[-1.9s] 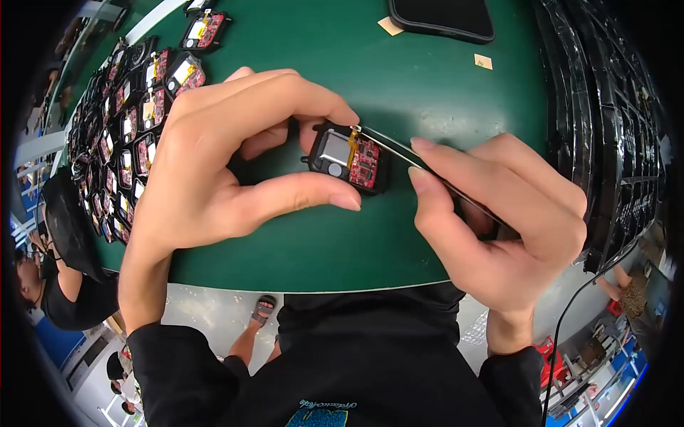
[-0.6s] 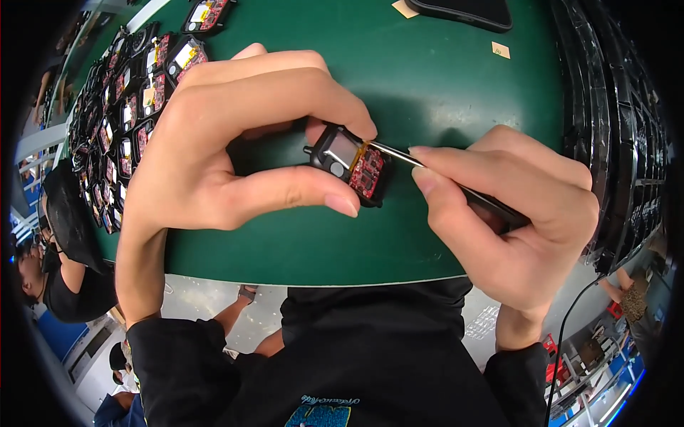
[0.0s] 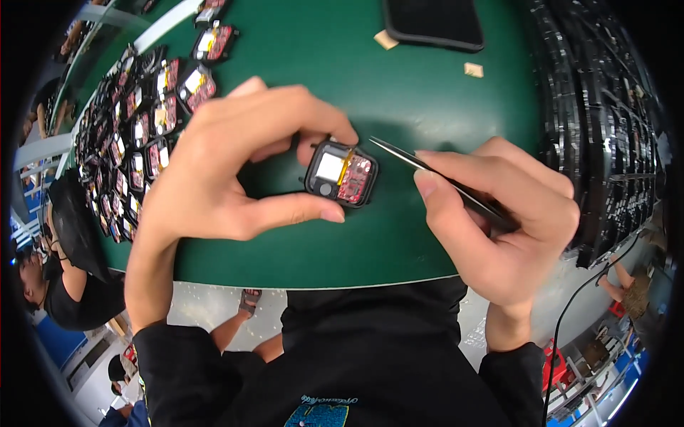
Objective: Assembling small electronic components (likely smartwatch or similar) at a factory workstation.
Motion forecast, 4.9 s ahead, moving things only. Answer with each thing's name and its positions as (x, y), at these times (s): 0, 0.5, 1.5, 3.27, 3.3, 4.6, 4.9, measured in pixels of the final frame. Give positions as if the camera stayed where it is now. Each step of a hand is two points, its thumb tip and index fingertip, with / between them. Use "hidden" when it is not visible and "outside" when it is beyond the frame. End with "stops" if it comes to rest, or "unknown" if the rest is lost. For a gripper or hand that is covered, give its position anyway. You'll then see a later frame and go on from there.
metal tweezers: (440, 181) (414, 170) (422, 172) (439, 184) (438, 191) (424, 195) (426, 198)
open smartwatch case with red circuit board: (342, 174) (342, 168) (646, 155) stops
open smartwatch case with red circuit board: hidden hidden outside (346, 192) (346, 191) (339, 185) (338, 187)
left hand: (329, 222)/(340, 135) (341, 207)/(344, 105) outside (335, 236)/(353, 154) (334, 237)/(351, 153) (314, 247)/(330, 144) (314, 246)/(330, 148)
right hand: (432, 187)/(423, 159) (403, 169)/(402, 147) (410, 175)/(408, 154) (437, 185)/(434, 162) (437, 190)/(432, 168) (423, 198)/(409, 173) (424, 200)/(407, 178)

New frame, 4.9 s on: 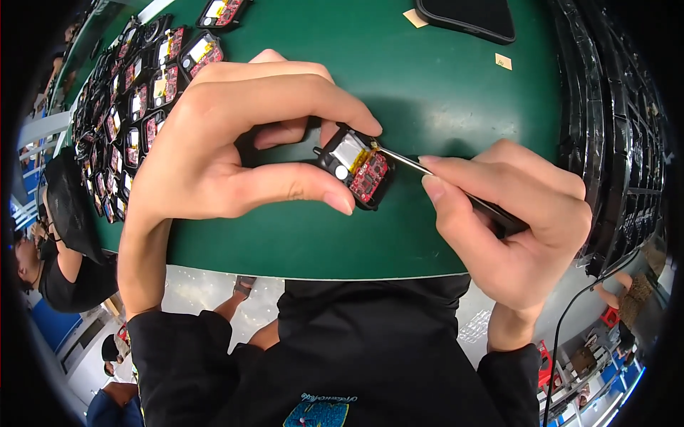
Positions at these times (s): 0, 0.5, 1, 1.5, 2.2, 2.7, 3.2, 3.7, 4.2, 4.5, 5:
metal tweezers: (449, 186) (447, 190) (472, 169) (431, 150) (411, 155) (440, 163) (478, 145) (460, 168) (446, 163) (444, 164) (435, 160)
open smartwatch case with red circuit board: (356, 167) (356, 173) (358, 163) outside hidden hidden hidden hidden hidden hidden hidden
open smartwatch case with red circuit board: outside outside outside hidden hidden outside (366, 117) (366, 144) stops
left hand: (324, 230)/(347, 124) (335, 240)/(350, 138) (334, 208)/(364, 126) (487, 42)/outside unknown
right hand: (445, 188)/(432, 162) (442, 187)/(429, 163) (458, 166)/(461, 139) (425, 156)/(427, 131) (409, 155)/(409, 134) (430, 165)/(427, 142) (469, 138)/(475, 123) (455, 166)/(459, 146) (442, 164)/(435, 142) (444, 164)/(435, 134) (438, 162)/(427, 133)

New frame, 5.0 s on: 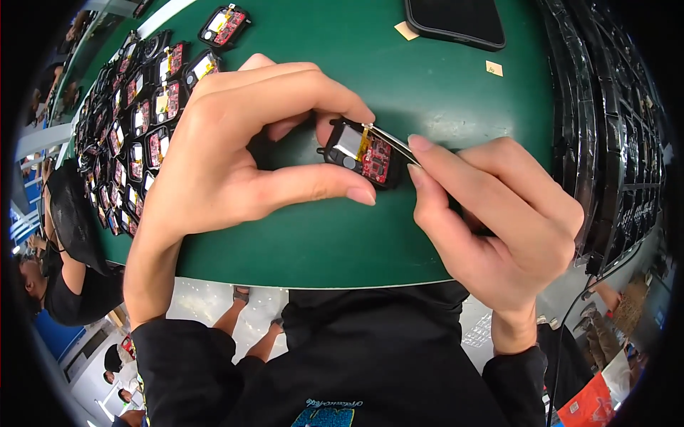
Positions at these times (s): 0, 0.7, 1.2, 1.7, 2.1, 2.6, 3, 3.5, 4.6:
metal tweezers: (430, 169) (439, 185) (433, 191) (451, 175) (416, 170) (412, 167) (417, 177) (467, 156) (438, 175)
open smartwatch case with red circuit board: (362, 154) (353, 165) (352, 171) (327, 152) hidden hidden hidden hidden hidden
open smartwatch case with red circuit board: hidden hidden hidden hidden hidden hidden outside (357, 79) (332, 152)
left hand: (347, 213)/(353, 114) (333, 237)/(346, 131) (336, 235)/(346, 140) (326, 186)/(335, 111) unknown
right hand: (433, 171)/(420, 144) (437, 186)/(423, 162) (436, 189)/(419, 167) (438, 168)/(442, 148) (414, 174)/(409, 150) (409, 169)/(407, 147) (409, 183)/(404, 162) (456, 146)/(459, 127) (431, 176)/(423, 155)

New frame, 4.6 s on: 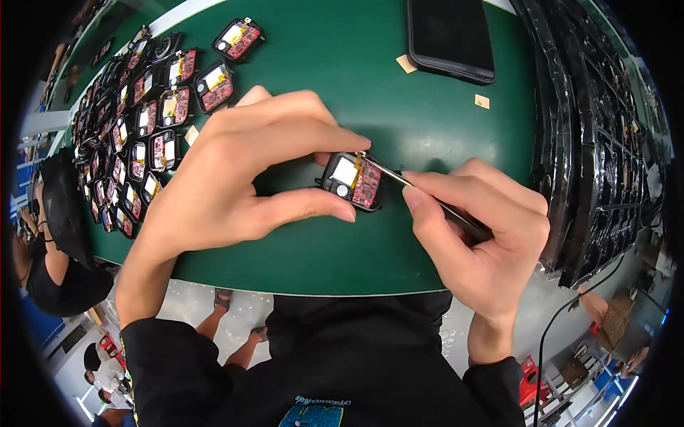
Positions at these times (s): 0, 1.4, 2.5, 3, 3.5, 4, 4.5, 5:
metal tweezers: (425, 196) (428, 200) (429, 210) (419, 208) (419, 198) (386, 170) (378, 181) (404, 193)
open smartwatch case with red circuit board: (353, 180) (348, 189) (348, 198) (340, 189) (340, 197) (582, 43) (642, 148) (642, 148)
open smartwatch case with red circuit board: (138, 11) (138, 11) (138, 11) (138, 11) (138, 11) (138, 11) (138, 11) (158, 3)
open smartwatch case with red circuit board: (122, 25) (122, 25) (122, 25) (122, 25) (122, 25) (122, 25) (122, 25) (135, 20)
left hand: (333, 227)/(351, 143) (319, 227)/(340, 150) (327, 237)/(342, 165) (324, 227)/(340, 160) (324, 213)/(336, 166) (526, 61)/outside (629, 130)/(636, 118) outside
right hand: (418, 196)/(413, 178) (419, 200)/(411, 179) (419, 207)/(412, 190) (411, 208)/(409, 192) (403, 194)/(405, 168) (384, 169)/(379, 150) (376, 187)/(373, 169) (399, 194)/(395, 175)

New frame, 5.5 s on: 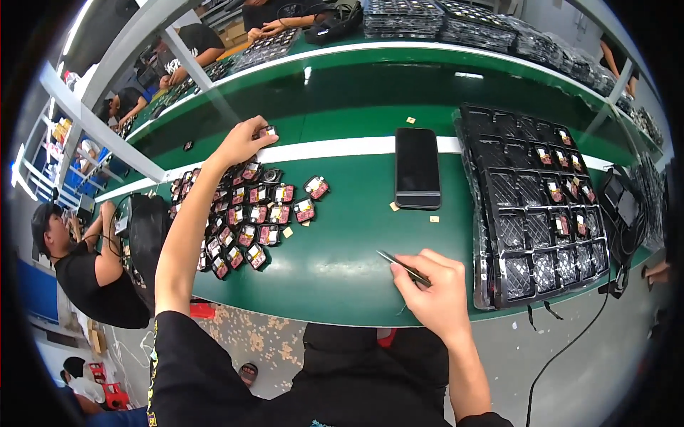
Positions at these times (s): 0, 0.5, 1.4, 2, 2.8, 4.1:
metal tweezers: (404, 268) (407, 267) (419, 260) (414, 271) (405, 270) (406, 277)
open smartwatch case with red circuit board: (267, 132) (306, 137) (363, 242) (370, 263) (368, 261) (364, 269)
open smartwatch case with red circuit board: (258, 145) (270, 148) (277, 159) stops
left hand: (275, 139)/(266, 132) (284, 142)/(282, 144) (365, 268)/(378, 252) (356, 283)/(371, 246) (356, 288)/(367, 241) (349, 294)/(364, 255)
right hand: (397, 268)/(398, 257) (399, 267)/(401, 257) (412, 257)/(415, 247) (409, 270)/(409, 256) (406, 271)/(399, 256) (405, 279)/(396, 267)

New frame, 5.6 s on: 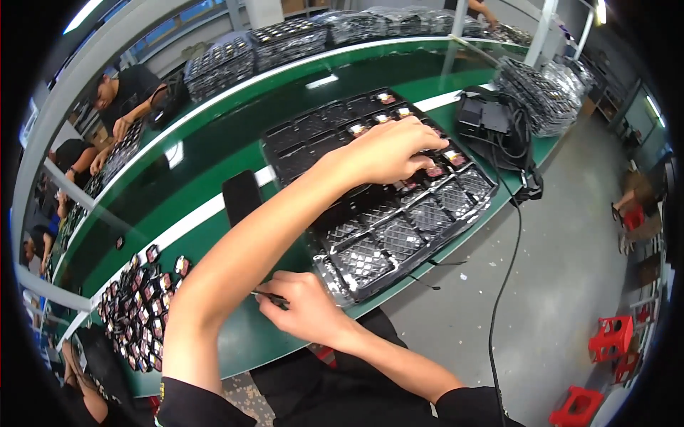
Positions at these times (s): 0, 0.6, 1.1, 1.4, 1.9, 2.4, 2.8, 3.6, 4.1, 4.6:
metal tweezers: (271, 298) (279, 299) (291, 284) (291, 284) (282, 297) (282, 299) (281, 299) (283, 301) (283, 303) (285, 307)
open smartwatch case with red circuit board: (153, 254) (155, 252) (219, 280) (227, 291) (240, 303) (243, 305) (239, 302) (237, 307) (239, 308) (242, 311)
left hand: (431, 167)/(444, 144) (170, 251)/(159, 243) (240, 294)/(246, 253) (251, 316)/(232, 271) (251, 323)/(249, 289) (254, 331)/(250, 291) (253, 326)/(244, 290) (248, 333)/(246, 295) (248, 330)/(246, 298) (250, 333)/(247, 303)
right hand: (263, 298)/(257, 288) (272, 299)/(270, 290) (283, 285)/(282, 277) (284, 284)/(284, 276) (283, 299)/(275, 291) (281, 300)/(271, 292) (285, 300)/(270, 289) (283, 304)/(273, 297) stops

